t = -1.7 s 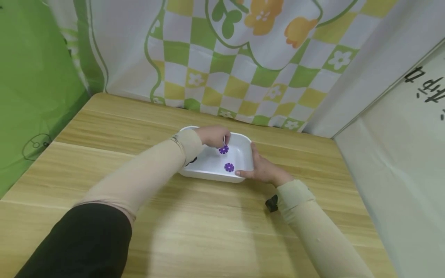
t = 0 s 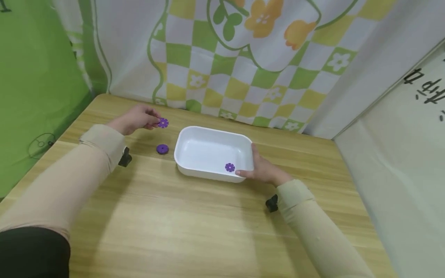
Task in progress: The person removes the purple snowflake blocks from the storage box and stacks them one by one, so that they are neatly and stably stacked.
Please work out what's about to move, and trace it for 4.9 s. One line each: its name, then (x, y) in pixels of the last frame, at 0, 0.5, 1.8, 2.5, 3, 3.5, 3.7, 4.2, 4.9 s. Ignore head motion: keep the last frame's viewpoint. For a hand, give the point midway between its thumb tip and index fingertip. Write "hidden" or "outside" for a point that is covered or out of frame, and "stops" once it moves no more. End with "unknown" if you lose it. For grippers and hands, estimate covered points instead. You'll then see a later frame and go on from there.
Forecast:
purple snowflake block: (163, 123) (162, 142) (162, 147) stops
purple snowflake block: (229, 167) (229, 167) (229, 167) (229, 167) (229, 167) (227, 167) (226, 166) (231, 154) (209, 136)
left hand: (165, 120) (165, 139) (178, 125) (234, 139) (235, 162) (234, 167) (233, 165) (233, 151) (211, 134)

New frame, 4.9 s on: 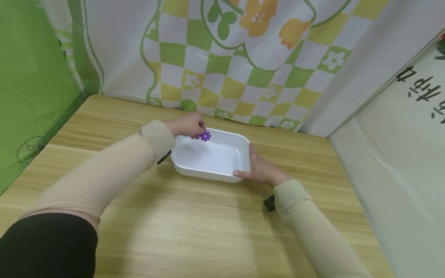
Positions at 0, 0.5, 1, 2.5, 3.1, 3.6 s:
purple snowflake block: (205, 136) (191, 134) (175, 134) (157, 148) (159, 147) hidden
left hand: (207, 134) (193, 132) (177, 132) (158, 144) (164, 151) unknown

